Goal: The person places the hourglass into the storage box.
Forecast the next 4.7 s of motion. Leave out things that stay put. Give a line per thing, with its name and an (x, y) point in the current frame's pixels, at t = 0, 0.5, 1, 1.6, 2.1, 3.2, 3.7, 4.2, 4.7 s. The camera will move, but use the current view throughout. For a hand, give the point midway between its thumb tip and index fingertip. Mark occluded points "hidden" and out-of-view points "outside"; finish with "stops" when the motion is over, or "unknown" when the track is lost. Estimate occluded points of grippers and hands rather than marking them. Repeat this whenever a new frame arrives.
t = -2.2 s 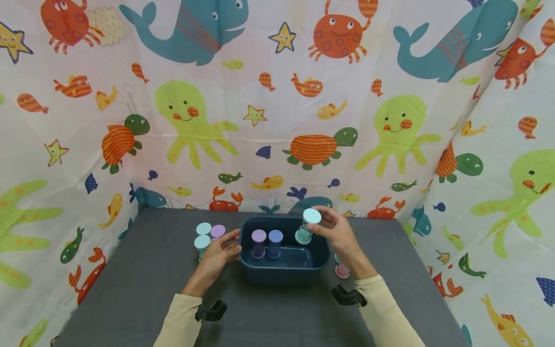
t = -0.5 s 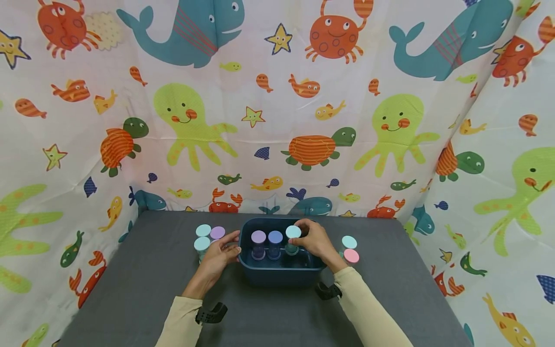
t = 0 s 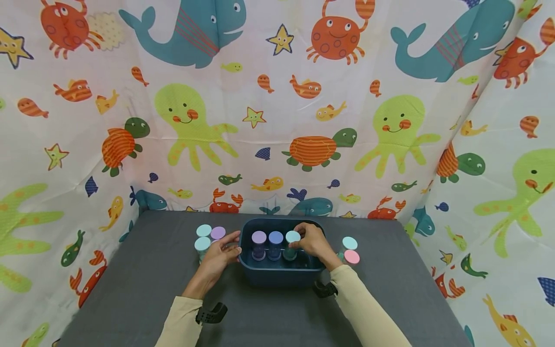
right hand: (294, 238) (294, 238) (293, 239) (293, 233) (301, 226) (346, 232) (358, 243) (358, 249) (354, 252)

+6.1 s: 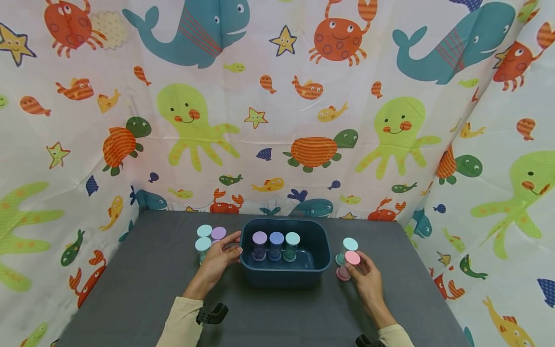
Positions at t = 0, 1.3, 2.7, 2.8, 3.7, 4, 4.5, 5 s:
pink hourglass: (348, 266) (350, 265) (350, 240) (348, 237) (317, 232) (304, 235) (284, 239) (273, 243)
right hand: (351, 256) (354, 254) (355, 228) (352, 226) (321, 221) (308, 224) (288, 230) (275, 233)

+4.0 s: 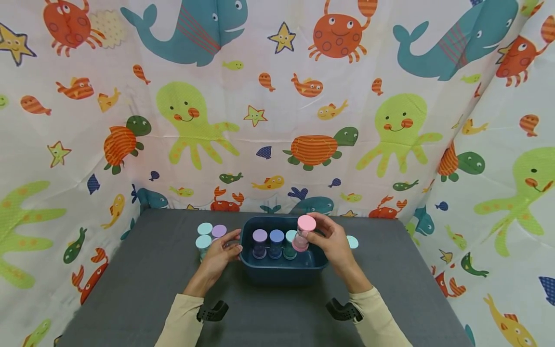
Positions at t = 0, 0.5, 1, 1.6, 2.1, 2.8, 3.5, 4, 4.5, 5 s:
pink hourglass: (304, 233) (284, 238) (273, 241) (261, 247) (258, 253) (256, 256) stops
right hand: (307, 222) (287, 228) (275, 231) (262, 240) (259, 247) (256, 254) (258, 257) (259, 257) (260, 247) (271, 235)

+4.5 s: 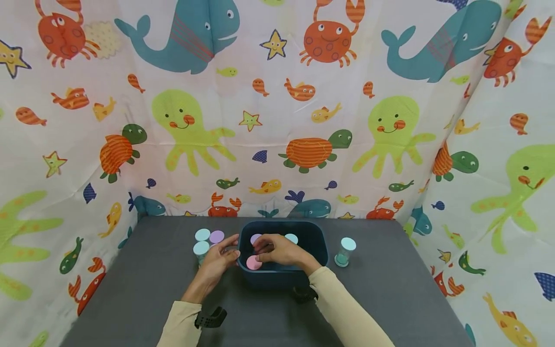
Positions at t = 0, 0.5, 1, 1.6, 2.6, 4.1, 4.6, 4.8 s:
right hand: (258, 251) (268, 238) (291, 225) (321, 223) (352, 232) (348, 241) stops

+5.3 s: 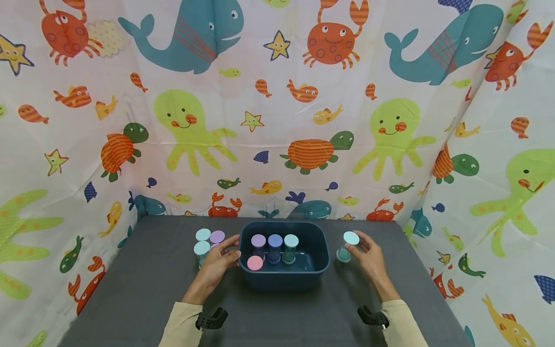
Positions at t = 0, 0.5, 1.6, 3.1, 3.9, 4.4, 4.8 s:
teal hourglass: (347, 247) (348, 235) (322, 230) (285, 248) (277, 257) (274, 260) (273, 263)
right hand: (351, 236) (352, 224) (326, 218) (287, 241) (279, 251) (274, 259) (275, 262)

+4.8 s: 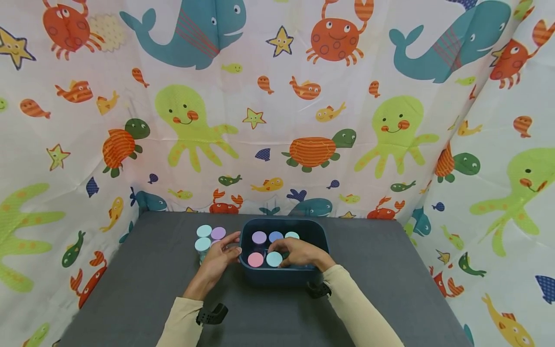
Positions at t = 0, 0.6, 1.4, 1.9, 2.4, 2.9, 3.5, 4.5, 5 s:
left hand: (244, 239) (244, 239) (244, 240) (244, 240) (244, 240) (244, 239) (244, 240) (238, 237) (213, 236)
right hand: (276, 259) (274, 261) (286, 240) (318, 226) (339, 227) (333, 236) (329, 239) stops

